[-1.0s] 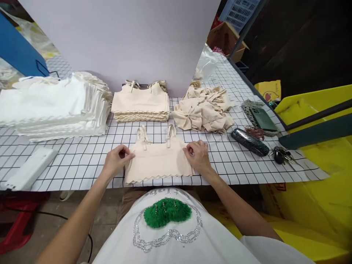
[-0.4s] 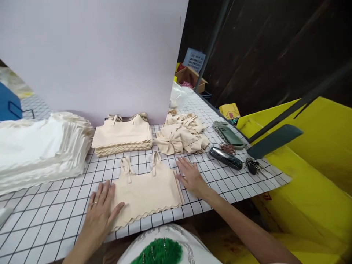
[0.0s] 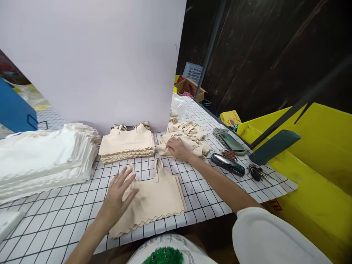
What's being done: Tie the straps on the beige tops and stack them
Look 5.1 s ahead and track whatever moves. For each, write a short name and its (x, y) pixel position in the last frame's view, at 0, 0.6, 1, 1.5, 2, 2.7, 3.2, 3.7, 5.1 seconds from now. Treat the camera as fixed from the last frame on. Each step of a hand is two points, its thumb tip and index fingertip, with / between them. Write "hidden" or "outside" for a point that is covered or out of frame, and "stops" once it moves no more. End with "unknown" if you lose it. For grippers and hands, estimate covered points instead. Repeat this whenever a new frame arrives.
beige strappy top: (172, 146) (161, 130) (154, 136) (149, 147) (153, 151) (162, 154) (158, 142) (139, 150) (140, 146)
left hand: (136, 187)/(138, 173) (150, 142)/(148, 138) (141, 140)/(142, 140) (152, 140)/(151, 141) (135, 133)/(137, 132) (149, 130)/(149, 134) (133, 128)/(127, 134) (132, 134)/(121, 139) (105, 131)/(100, 139)
right hand: (169, 146)/(167, 149) (177, 93)/(178, 99) (168, 98)/(168, 103) (147, 118)/(148, 125) (168, 124)/(167, 124) (146, 134)/(152, 137) (184, 123)/(188, 124) (153, 128)/(157, 127) (171, 121)/(176, 122)

